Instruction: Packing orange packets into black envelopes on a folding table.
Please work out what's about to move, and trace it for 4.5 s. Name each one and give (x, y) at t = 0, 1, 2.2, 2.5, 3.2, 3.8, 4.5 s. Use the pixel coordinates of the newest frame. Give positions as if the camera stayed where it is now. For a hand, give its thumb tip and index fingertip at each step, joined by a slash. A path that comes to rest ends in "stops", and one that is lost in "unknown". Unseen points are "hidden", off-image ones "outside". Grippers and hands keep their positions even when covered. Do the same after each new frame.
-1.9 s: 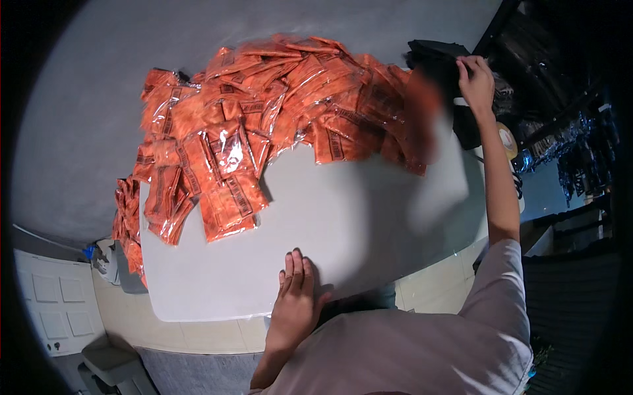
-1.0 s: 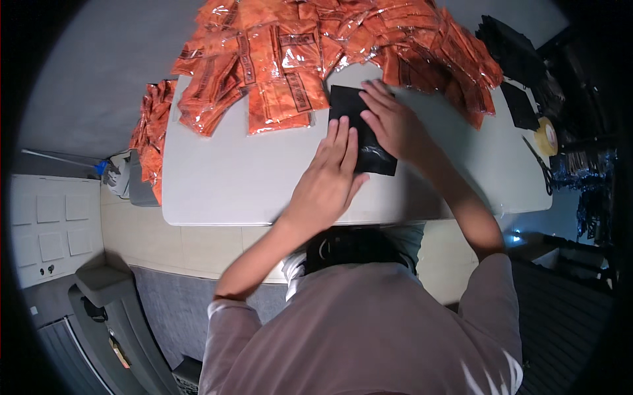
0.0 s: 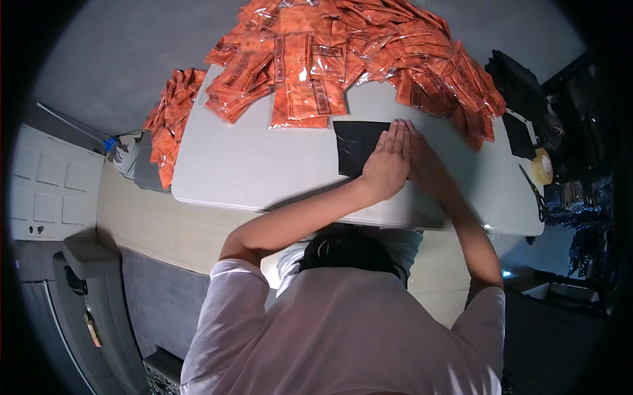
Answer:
black plastic envelope: (372, 149) (373, 150) (400, 155) (419, 158) (414, 153) (433, 147) (340, 168)
orange packet in clear wrap: hidden hidden (360, 172) (357, 170) (357, 167) (374, 157) (396, 147)
left hand: (400, 160)/(403, 129) (376, 151)/(361, 116) (337, 160)/(333, 149) (336, 178)/(337, 148) (331, 151)/(349, 136) (368, 165)/(362, 147) (332, 173)/(333, 158)
right hand: (405, 157)/(402, 128) (396, 157)/(400, 127) (427, 167)/(431, 154) (440, 156)/(443, 144) (419, 158)/(429, 141) (418, 160)/(424, 160) (358, 206)/(354, 193)

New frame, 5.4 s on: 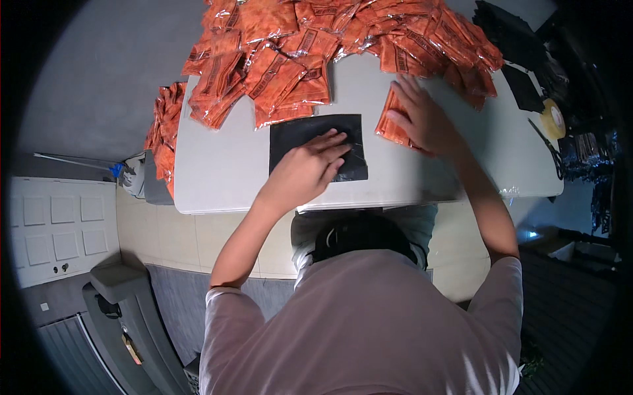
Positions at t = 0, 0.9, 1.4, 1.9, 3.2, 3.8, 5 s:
orange packet in clear wrap: (407, 118) (405, 119) (409, 121) (410, 119) (420, 111) (418, 138) (381, 137)
left hand: (340, 163)/(346, 148) (365, 159)/(374, 146) (373, 154)/(376, 150) (403, 146)/(403, 132) (366, 131)/(360, 125) (366, 161)/(345, 151) (349, 151)/(347, 140)
right hand: (390, 114)/(396, 84) (377, 130)/(389, 90) (419, 123)/(425, 114) (419, 159)/(419, 142) (423, 125)/(429, 105) (434, 161)/(438, 137) (398, 156)/(397, 139)

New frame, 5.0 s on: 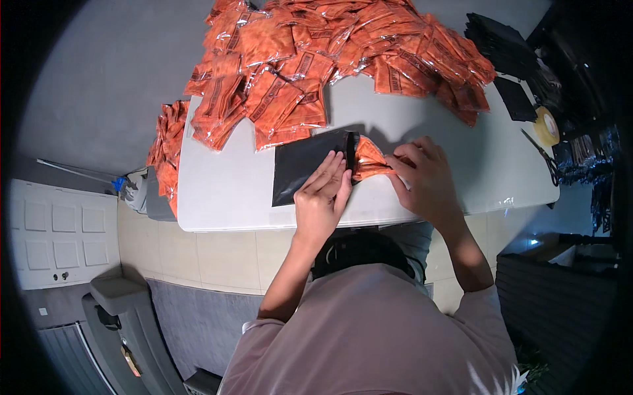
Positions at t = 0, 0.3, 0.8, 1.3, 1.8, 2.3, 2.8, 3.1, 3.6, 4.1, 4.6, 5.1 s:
black plastic envelope: (314, 167) (315, 169) (318, 172) (325, 170) (330, 171) (335, 170) (330, 176) (330, 176) (331, 178) (333, 182) (333, 186) (370, 154)
orange packet in clear wrap: (376, 158) (374, 162) (377, 167) (376, 163) (378, 162) (375, 162) (386, 174) (395, 171) (389, 170) (394, 165) (394, 166) (424, 129)
left hand: (345, 173)/(343, 163) (350, 176)/(347, 166) (361, 181)/(358, 171) (351, 178)/(348, 168) (349, 179)/(347, 169) (365, 192)/(347, 155) (368, 196)/(367, 170) (370, 206)/(360, 167) (349, 210)/(352, 158) (360, 200)/(364, 151) (357, 179)/(357, 133) (386, 141)/(380, 118)
right hand: (392, 176)/(391, 160) (395, 172)/(391, 162) (392, 171)/(389, 163) (398, 172)/(394, 161) (397, 172)/(399, 165) (392, 172)/(395, 165) (386, 186)/(382, 161) (418, 163)/(428, 139) (402, 161)/(413, 162) (398, 150)/(403, 139) (398, 153)/(398, 147) (423, 112)/(433, 101)

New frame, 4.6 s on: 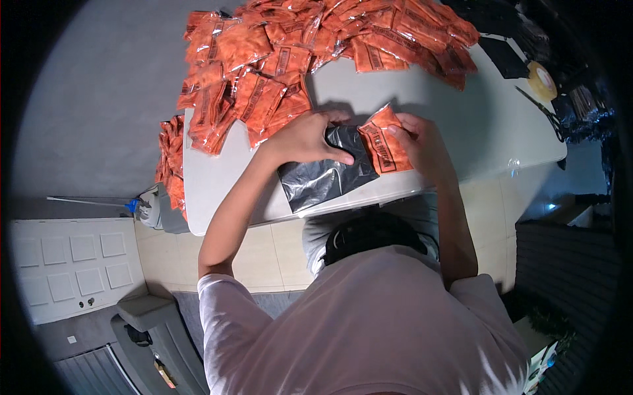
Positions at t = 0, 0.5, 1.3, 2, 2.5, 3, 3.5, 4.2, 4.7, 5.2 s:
black plastic envelope: (326, 170) (353, 131) (360, 137) (359, 138) (363, 130) (364, 128) (372, 130) (376, 125) (369, 118) (370, 112)
orange packet in clear wrap: (386, 141) (397, 95) (400, 88) (391, 84) (353, 62) (346, 70) (352, 79) (364, 80) (370, 76) (376, 68)
left hand: (351, 160)/(345, 115) (370, 117)/(361, 96) (371, 108)/(362, 93) (372, 105)/(364, 91) (345, 91)/(318, 59) (331, 72)/(328, 59) (349, 74)/(340, 56) (371, 81)/(367, 63) (377, 82)/(372, 60) (382, 75)/(386, 48)
right hand: (388, 128)/(388, 122) (397, 80)/(405, 67) (372, 80)/(386, 50) (370, 83)/(376, 53) (374, 98)/(375, 76) (372, 98)/(366, 89) (375, 100)/(368, 96) (364, 114)/(363, 94) (363, 105)/(365, 95) (359, 96)/(364, 72)

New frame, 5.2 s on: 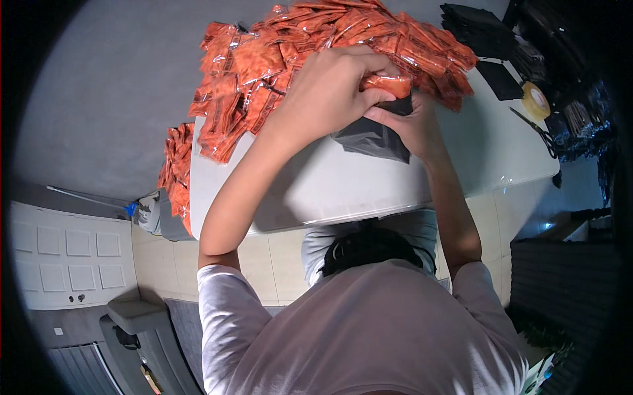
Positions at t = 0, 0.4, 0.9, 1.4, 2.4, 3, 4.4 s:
black plastic envelope: (373, 129) (368, 132) (365, 131) (367, 130) (372, 126) (363, 132) (354, 123)
orange packet in clear wrap: (381, 89) (376, 87) (370, 90) (370, 93) (373, 91) (372, 92) (361, 105)
left hand: (386, 96)/(390, 71) (383, 94)/(385, 73) (353, 95)/(354, 77) (353, 89)/(356, 82) (357, 109)/(358, 79) (356, 107)/(342, 72) (364, 121)/(355, 110)
right hand: (364, 115)/(369, 92) (362, 116)/(365, 93) (363, 111)/(364, 98) (368, 111)/(365, 99) (375, 111)/(381, 84) (375, 107)/(381, 74) (375, 113)/(378, 105)

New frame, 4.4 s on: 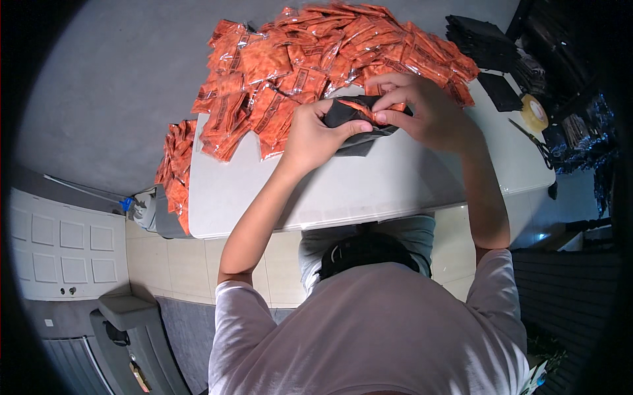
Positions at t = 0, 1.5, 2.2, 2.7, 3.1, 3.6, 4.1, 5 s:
black plastic envelope: (360, 127) (357, 135) (356, 135) (369, 127) (383, 98) (359, 137) (361, 129) (368, 133)
orange packet in clear wrap: (368, 111) (366, 100) (388, 127) (393, 118) hidden hidden hidden hidden
left hand: (370, 126)/(361, 115) (352, 106)/(351, 96) (378, 129)/(375, 103) (380, 132)/(365, 108) (338, 151)/(347, 165) (288, 121)/(315, 122) (349, 157)/(342, 138) (382, 178)/(377, 167)
right hand: (381, 119)/(384, 111) (382, 115)/(405, 115) (387, 129)/(393, 126) (389, 120)/(389, 118) (410, 135)/(408, 122) (390, 176)/(383, 168) (387, 176)/(383, 159) (385, 161)/(384, 145)

